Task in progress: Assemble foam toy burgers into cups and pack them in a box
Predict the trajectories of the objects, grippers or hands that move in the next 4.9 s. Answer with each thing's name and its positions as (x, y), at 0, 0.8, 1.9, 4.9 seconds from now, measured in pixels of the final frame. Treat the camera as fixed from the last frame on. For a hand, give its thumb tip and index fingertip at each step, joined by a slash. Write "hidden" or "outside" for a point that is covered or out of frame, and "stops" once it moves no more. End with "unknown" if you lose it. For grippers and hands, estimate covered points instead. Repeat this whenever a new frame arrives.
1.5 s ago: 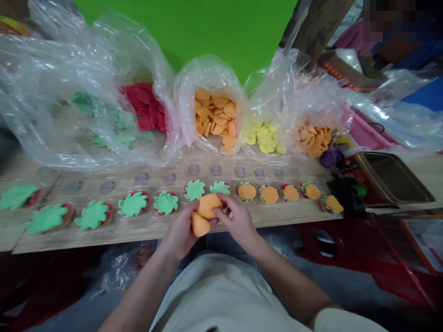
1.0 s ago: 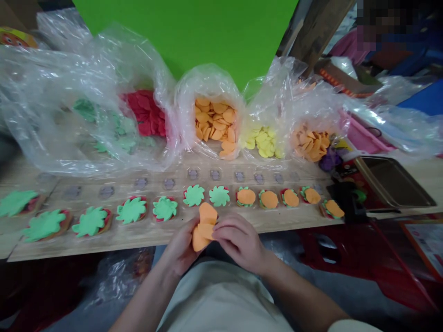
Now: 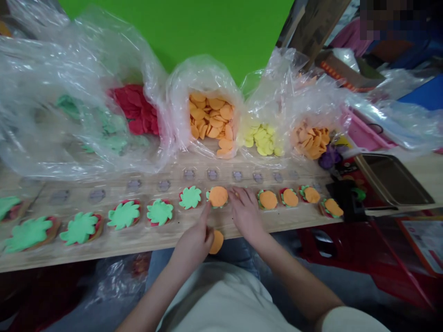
orange foam bun slice: (216, 242) (200, 218) (190, 198) (189, 195)
orange foam bun slice: (186, 254) (186, 240) (165, 233) hidden
left hand: (209, 230)/(208, 204) (193, 216)/(193, 212) (155, 223)/(161, 214) unknown
right hand: (233, 202)/(227, 192) (217, 208)/(213, 201) (200, 209)/(190, 200) (316, 137)/(309, 138)

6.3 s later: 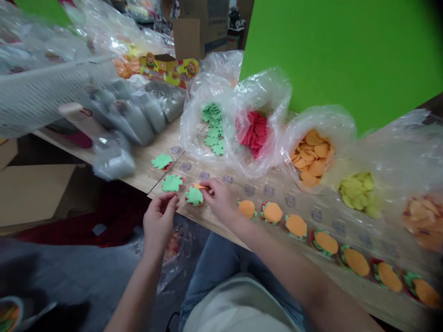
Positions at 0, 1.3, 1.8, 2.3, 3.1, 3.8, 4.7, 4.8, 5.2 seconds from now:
orange foam bun slice: hidden hidden hidden (396, 234) (213, 205) (167, 182) stops
orange foam bun slice: hidden hidden hidden (422, 238) (203, 225) hidden (159, 204) (161, 203) (154, 160)
right hand: (201, 193)/(199, 191) (344, 254)/(332, 239) outside (426, 236)/(395, 231) (216, 197)/(212, 199) (170, 179)/(170, 175) (155, 202)/(160, 199) (157, 197)/(163, 196) (160, 154)/(159, 157)

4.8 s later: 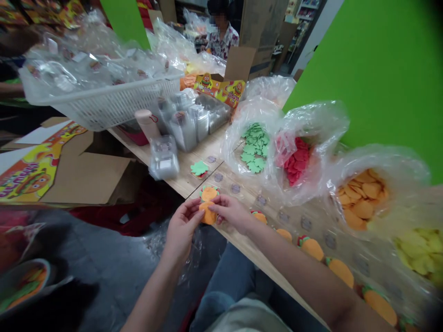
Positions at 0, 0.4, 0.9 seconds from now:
orange foam bun slice: (208, 213) (201, 167) (200, 166)
left hand: (205, 210)/(199, 198) (187, 195)/(186, 191) (202, 185)/(199, 168)
right hand: (206, 207)/(208, 206) (207, 163)/(205, 166) (207, 167)/(203, 165)

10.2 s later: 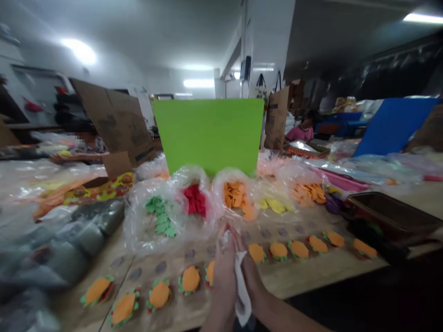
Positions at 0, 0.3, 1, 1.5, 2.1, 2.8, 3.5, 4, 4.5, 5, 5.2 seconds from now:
orange foam bun slice: (97, 290) (97, 290) (97, 290) (97, 290) (101, 281) (108, 295) (242, 308) (267, 328) outside outside outside
clear plastic cup with foam burger: (98, 292) (98, 292) (98, 292) (98, 292) (103, 285) (110, 298) (241, 309) (265, 327) outside outside outside
white tissue: (240, 281) (219, 254) (257, 179) hidden hidden hidden hidden hidden hidden hidden hidden
right hand: (242, 253)/(237, 229) (227, 281)/(227, 243) (257, 177)/(257, 180) (239, 216)/(234, 216) (198, 256)/(190, 262) (180, 250)/(171, 259) (243, 305)/(236, 290) (271, 321)/(266, 314) outside outside outside

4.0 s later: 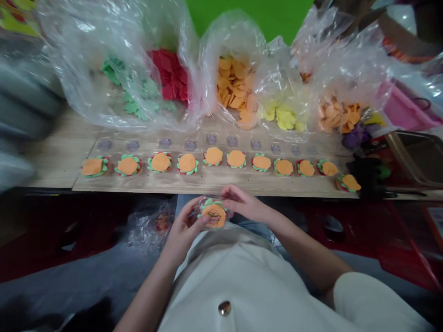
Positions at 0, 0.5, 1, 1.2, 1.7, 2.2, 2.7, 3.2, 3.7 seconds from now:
orange foam bun slice: (214, 216) (219, 234) (212, 238) (210, 232) (211, 205) (221, 200) (224, 231) (229, 236) (231, 239)
clear plastic cup with foam burger: (213, 214) (219, 232) (212, 236) (209, 229) (210, 203) (219, 198) (224, 228) (229, 232) (231, 235)
left hand: (211, 218)/(205, 201) (210, 228)/(212, 223) (202, 229)/(204, 228) (211, 236)/(206, 220) (217, 206)/(202, 195) (225, 206)/(213, 187) (212, 224)/(212, 222) (219, 229)/(217, 223) (227, 228)/(228, 225)
right hand: (221, 211)/(220, 204) (225, 226)/(230, 229) (218, 226)/(226, 232) (214, 218)/(222, 224) (218, 184)/(217, 197) (222, 178)/(226, 188) (233, 205)/(233, 216) (238, 221)/(243, 229) (235, 230)/(238, 232)

